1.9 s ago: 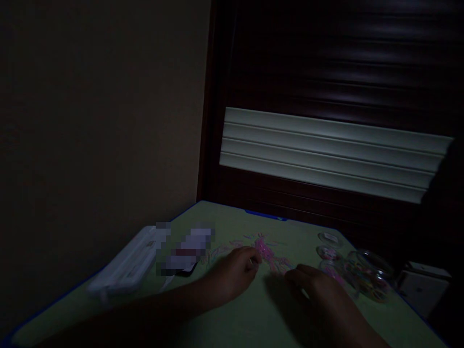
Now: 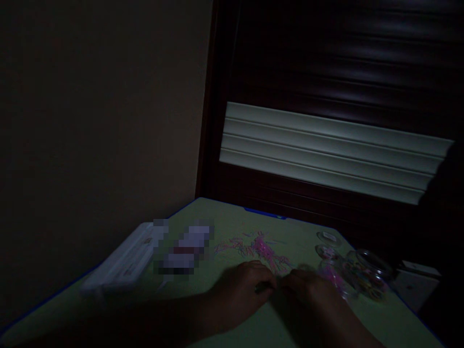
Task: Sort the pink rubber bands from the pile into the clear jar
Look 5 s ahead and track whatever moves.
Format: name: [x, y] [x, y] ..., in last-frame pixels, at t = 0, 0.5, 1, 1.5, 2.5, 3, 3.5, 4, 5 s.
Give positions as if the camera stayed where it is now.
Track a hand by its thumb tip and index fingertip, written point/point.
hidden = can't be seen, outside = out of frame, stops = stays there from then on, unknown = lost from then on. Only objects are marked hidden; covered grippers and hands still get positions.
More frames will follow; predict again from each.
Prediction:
left hand: [268, 293]/[277, 293] [268, 288]/[274, 290] [269, 287]/[272, 289] [270, 287]/[273, 290] [269, 290]/[273, 291] [246, 250]/[248, 254] [239, 244]/[240, 249] [237, 243]/[237, 250] [257, 262]/[258, 268]

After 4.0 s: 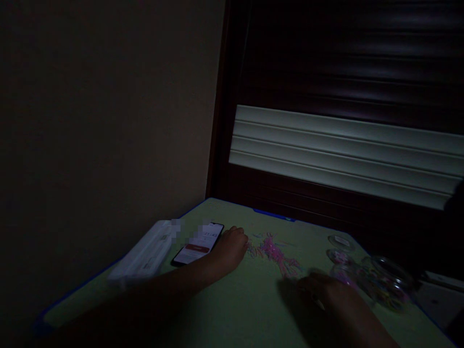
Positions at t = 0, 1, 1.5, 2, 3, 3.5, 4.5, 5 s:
small rubber band: hidden hidden [281, 276] [286, 286] [288, 286] [291, 284] [342, 264] [344, 265]
left hand: [246, 243]/[246, 250] [266, 263]/[267, 269] [278, 279]/[279, 283] [281, 291]/[283, 294] [280, 294]/[284, 296] stops
right hand: [307, 293]/[300, 303] [309, 294]/[304, 306] [312, 297]/[305, 307] [305, 298]/[296, 305] [311, 303]/[294, 304] [316, 300]/[299, 299] [366, 285]/[344, 268] [368, 283]/[349, 275]

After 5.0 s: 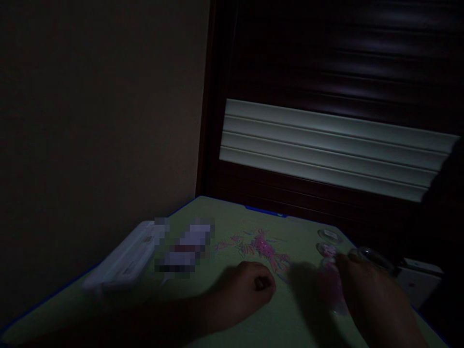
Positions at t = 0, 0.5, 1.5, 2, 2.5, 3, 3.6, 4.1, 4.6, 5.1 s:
left hand: [270, 291]/[274, 294] [270, 291]/[274, 293] [253, 256]/[255, 264] [235, 242]/[233, 234] [236, 245]/[232, 241] [237, 242]/[235, 233] [260, 256]/[265, 263] [270, 273]/[274, 279] [273, 284]/[276, 289] [272, 282]/[276, 285]
right hand: [355, 274]/[337, 267] [352, 276]/[333, 269] [300, 296]/[292, 302] [297, 292]/[292, 304] [300, 293]/[292, 303] [299, 294]/[292, 304] [302, 288]/[293, 296] [303, 283]/[295, 291] [292, 280]/[290, 291] [299, 289]/[288, 295]

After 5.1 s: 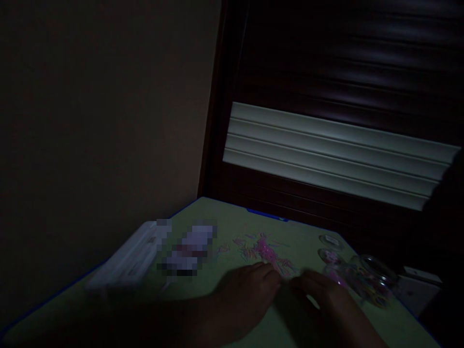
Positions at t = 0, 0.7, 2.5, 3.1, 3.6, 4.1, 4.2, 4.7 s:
small rubber band: [286, 280] [293, 276] [306, 269] hidden hidden hidden hidden hidden
left hand: [275, 287]/[278, 291] [274, 289]/[277, 294] [274, 289]/[273, 297] [256, 266]/[261, 271] [233, 247]/[237, 253] [235, 247]/[241, 252] [236, 247]/[242, 252] [235, 249]/[240, 254]
right hand: [302, 296]/[291, 301] [318, 290]/[300, 290] [329, 283]/[309, 274] [305, 302]/[293, 306] [300, 300]/[290, 303] [300, 299]/[290, 303] [301, 301]/[290, 302] [302, 302]/[292, 307]

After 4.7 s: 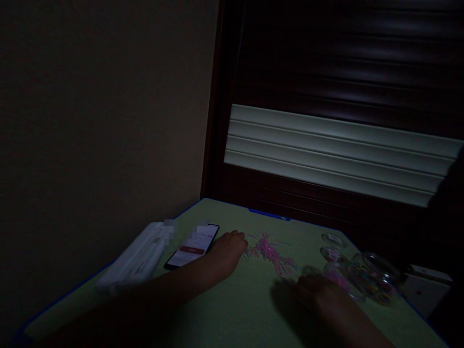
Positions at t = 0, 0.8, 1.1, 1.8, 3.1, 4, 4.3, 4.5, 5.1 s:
small rubber band: hidden hidden hidden [281, 275] [287, 281] [309, 269] [334, 264] [337, 264] hidden
left hand: [238, 248]/[242, 254] [239, 249]/[248, 251] [243, 259]/[256, 259] [274, 282]/[278, 288] [276, 292]/[280, 300] [277, 294]/[278, 301] stops
right hand: [304, 300]/[294, 304] [304, 300]/[294, 304] [306, 297]/[296, 301] [307, 287]/[296, 289] [307, 299]/[295, 302] [334, 282]/[316, 278] [357, 280]/[337, 270] [360, 281]/[340, 270] [370, 280]/[356, 284]

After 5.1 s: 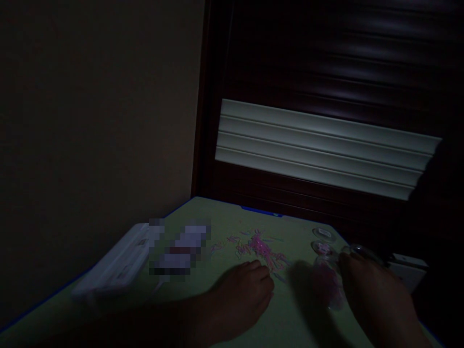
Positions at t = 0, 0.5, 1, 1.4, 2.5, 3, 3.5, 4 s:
small rubber band: hidden hidden hidden hidden hidden hidden [245, 249] [256, 254]
left hand: [270, 294]/[269, 298] [271, 295]/[269, 300] [272, 296]/[268, 300] [270, 294]/[268, 299] [229, 254]/[236, 257] [230, 253]/[238, 257] [231, 256]/[240, 256] [249, 261]/[253, 269]
right hand: [358, 271]/[345, 276] [358, 272]/[345, 278] [339, 266]/[328, 269] [301, 283]/[295, 295] [297, 287]/[292, 299] stops

